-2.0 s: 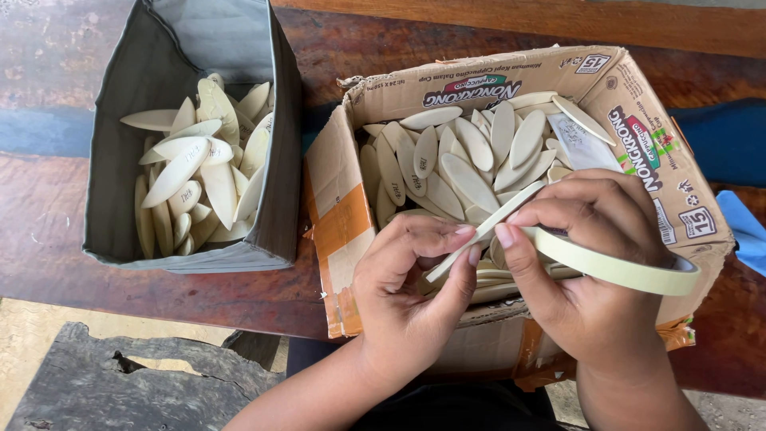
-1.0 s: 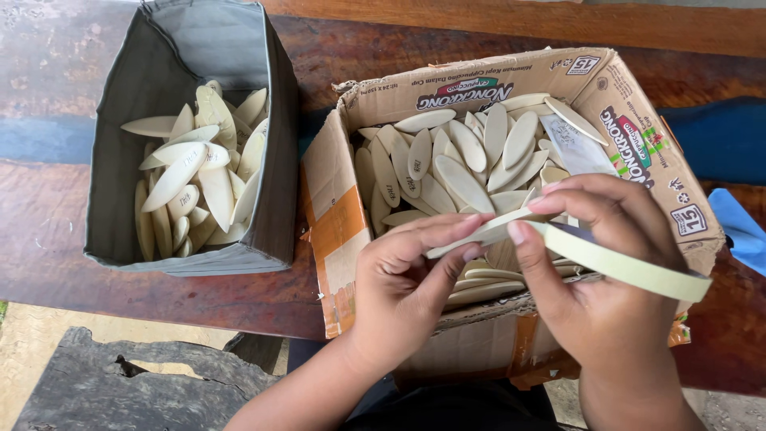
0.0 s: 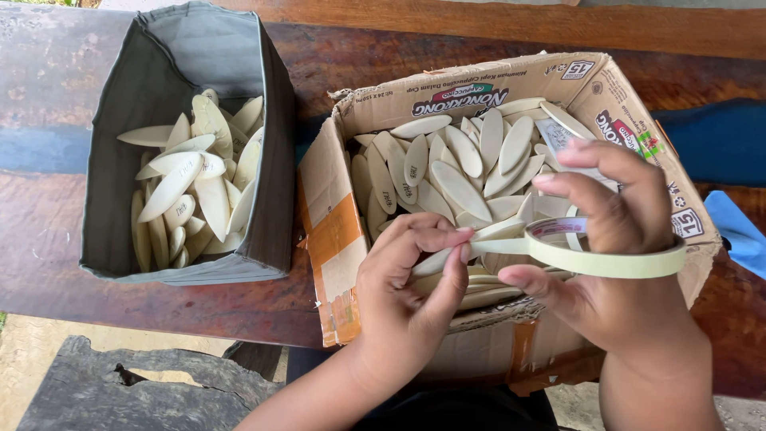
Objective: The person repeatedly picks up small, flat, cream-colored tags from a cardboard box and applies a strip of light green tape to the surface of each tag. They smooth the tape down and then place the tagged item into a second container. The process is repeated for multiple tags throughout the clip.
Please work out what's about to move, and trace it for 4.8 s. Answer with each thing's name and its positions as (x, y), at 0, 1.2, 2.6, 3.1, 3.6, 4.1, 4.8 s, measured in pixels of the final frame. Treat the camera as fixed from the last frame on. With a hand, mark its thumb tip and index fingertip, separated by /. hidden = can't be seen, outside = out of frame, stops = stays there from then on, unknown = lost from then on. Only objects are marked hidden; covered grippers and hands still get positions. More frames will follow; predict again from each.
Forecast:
roll of light green tape: (606, 247) (591, 263) (617, 286) (609, 285) (626, 263) (614, 265) (600, 263)
flat cream oval tag: (469, 245) (463, 244) (497, 256) (500, 258) (485, 244) (484, 233) (482, 234)
left hand: (463, 248)/(469, 238) (453, 254)/(457, 242) (496, 267)/(492, 259) (496, 265)/(510, 254) (477, 255)/(491, 235) (473, 254)/(487, 224) (473, 252)/(488, 230)
right hand: (508, 280)/(543, 181) (497, 231)/(512, 225) (521, 255)/(519, 240) (513, 261)/(509, 246) (512, 257)/(534, 240) (511, 228)/(514, 229) (501, 225)/(512, 228)

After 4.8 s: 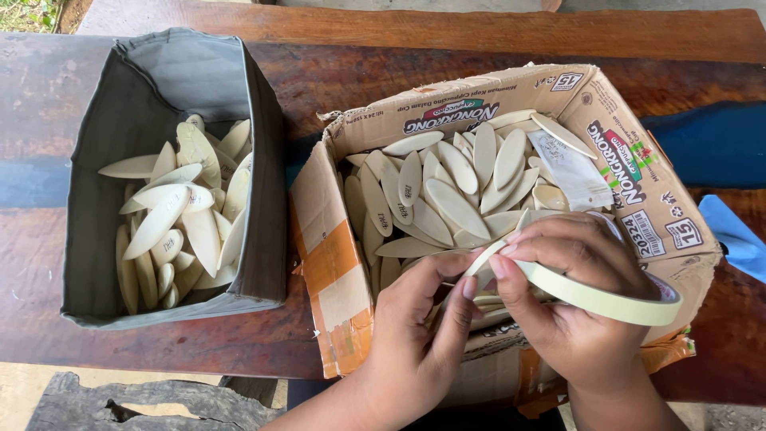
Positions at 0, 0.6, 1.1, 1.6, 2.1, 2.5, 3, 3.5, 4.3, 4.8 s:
roll of light green tape: (604, 292) (624, 295) (617, 261) (592, 239) (597, 241) (617, 270) (619, 306) (616, 332) (610, 314) (603, 316)
flat cream oval tag: (481, 263) (483, 288) (484, 279) (472, 281) (490, 294) (494, 280) (492, 275) (492, 271) (484, 281) (472, 293)
left hand: (473, 284)/(486, 258) (484, 291)/(499, 275) (469, 283)/(497, 269) (492, 283)/(496, 287) (500, 281)/(517, 277) (487, 278)/(508, 257) (483, 293)/(504, 248) (482, 292)/(499, 243) (487, 298)/(506, 259) (494, 299)/(494, 282)
right hand: (500, 254)/(511, 256) (517, 288)/(528, 251) (506, 267)/(511, 259) (505, 260)/(503, 251) (521, 258)/(516, 248) (517, 274)/(525, 260) (506, 282)/(538, 294) (510, 278)/(548, 306) (518, 269)/(545, 290) (516, 285)/(538, 297)

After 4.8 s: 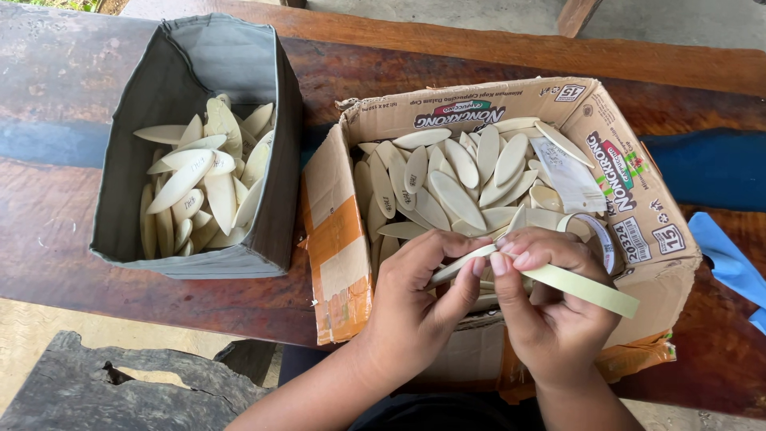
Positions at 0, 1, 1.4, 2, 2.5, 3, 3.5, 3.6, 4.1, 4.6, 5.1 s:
roll of light green tape: (580, 287) (573, 280) (584, 309) (578, 272) (577, 275) (575, 273) (568, 228) (568, 228) (573, 235) (571, 247) (589, 274)
left hand: (482, 263)/(484, 251) (472, 259)/(480, 250) (473, 261)/(480, 244) (470, 261)/(475, 247) (469, 261)/(476, 243) (479, 264)/(466, 265) (473, 249)/(479, 249) (471, 247)/(479, 246) (482, 245)/(482, 257) (480, 250)/(477, 256) (488, 253)/(488, 265)
right hand: (504, 258)/(523, 268) (498, 255)/(515, 266) (496, 273)/(515, 283) (494, 254)/(518, 265) (496, 252)/(521, 264) (495, 255)/(517, 261) (496, 237)/(503, 234) (499, 237)/(501, 234) (498, 238)/(501, 237) (494, 246)/(507, 235) (512, 259)/(544, 265)

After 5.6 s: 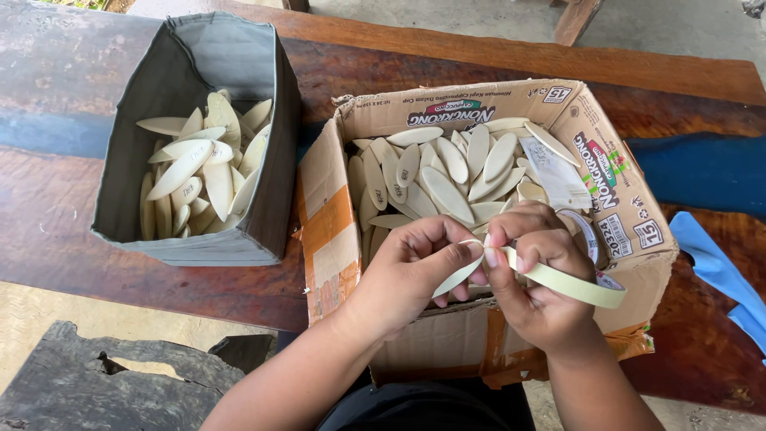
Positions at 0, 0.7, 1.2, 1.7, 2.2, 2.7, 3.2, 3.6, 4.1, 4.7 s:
roll of light green tape: (566, 280) (617, 287) (561, 291) (591, 300) (598, 358) (561, 399) (653, 343) (653, 190) (654, 162) (641, 161)
flat cream oval tag: (458, 268) (438, 250) (469, 266) (500, 278) (508, 324) (465, 352) (474, 288) (523, 138) (497, 124) (487, 129)
left hand: (477, 244)/(473, 261) (448, 226)/(461, 230) (473, 252)/(495, 242) (473, 293)/(493, 269) (470, 359)/(480, 308) (479, 386)/(479, 349) (456, 264)/(470, 279) (538, 147)/(544, 112) (527, 114)/(537, 103) (528, 124)/(538, 121)
right hand: (496, 252)/(527, 267) (569, 252)/(590, 265) (480, 281)/(492, 245) (537, 262)/(540, 254) (543, 317)/(546, 302) (504, 359)/(510, 357) (533, 305)/(523, 291) (535, 163)/(537, 155) (552, 145)/(547, 135) (545, 156)/(543, 156)

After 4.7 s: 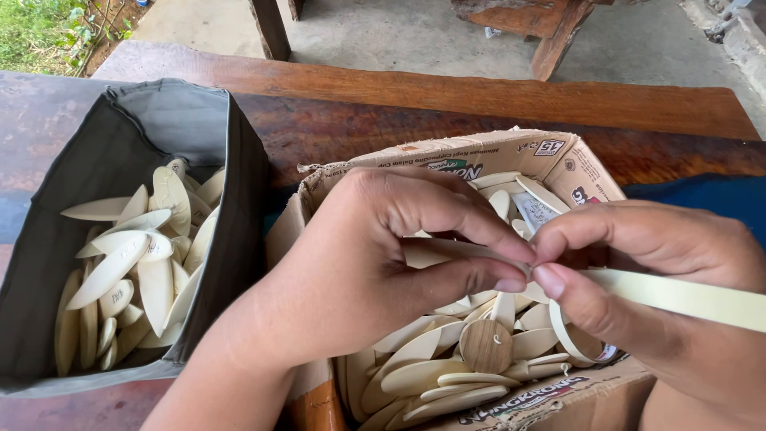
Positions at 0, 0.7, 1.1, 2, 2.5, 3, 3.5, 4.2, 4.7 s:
roll of light green tape: (676, 298) (674, 316) (683, 341) (692, 329) (704, 334) (689, 318) (687, 311) (680, 276) (689, 300)
flat cream oval tag: (467, 253) (477, 262) (488, 261) (493, 261) (474, 243) (433, 243) (299, 269) (111, 307) (111, 307)
left hand: (522, 276)/(535, 270) (515, 273)/(527, 268) (531, 272)/(546, 269) (533, 256)/(536, 267) (509, 220)/(518, 226) (468, 159)/(497, 173) (420, 136)/(425, 204) (126, 96)/(50, 79) (389, 232)/(403, 231)
right hand: (545, 277)/(541, 273) (533, 274)/(533, 270) (550, 269)/(548, 269) (557, 261)/(559, 251) (575, 267)/(577, 260) (518, 259)/(542, 261) (544, 268)/(504, 262) (561, 247)/(541, 225) (555, 286)/(537, 223)

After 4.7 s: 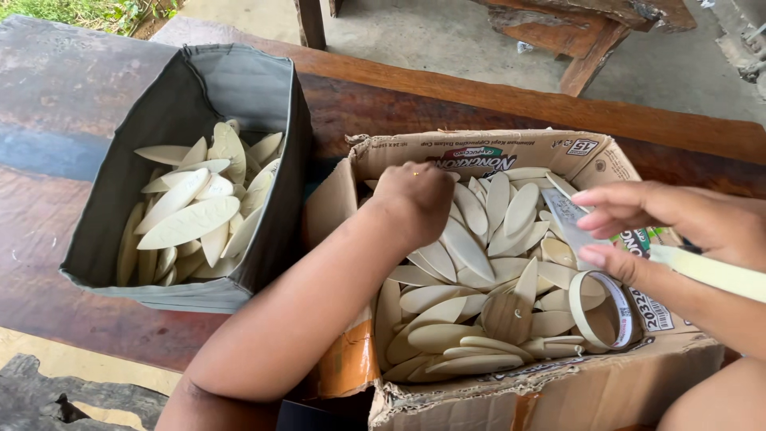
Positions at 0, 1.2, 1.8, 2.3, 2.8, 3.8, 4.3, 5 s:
roll of light green tape: (716, 272) (706, 233) (721, 225) (734, 196) outside (739, 262) (736, 278) (734, 274)
flat cream oval tag: hidden (525, 290) (510, 232) (547, 129) (609, 135) (593, 203) (616, 207) (618, 208)
left hand: (423, 207)/(434, 210) (597, 236)/(575, 263) (563, 181)/(539, 190) (540, 136)/(535, 84) (552, 143)/(569, 104) (591, 201)/(622, 173) (602, 217)/(645, 185) (601, 221)/(645, 187)
right hand: (587, 257)/(576, 198) outside/(575, 147) (576, 193)/(578, 181) (609, 167)/(601, 168) (694, 148)/(688, 145) (622, 218)/(623, 202) (618, 233)/(633, 221) (621, 234)/(639, 223)

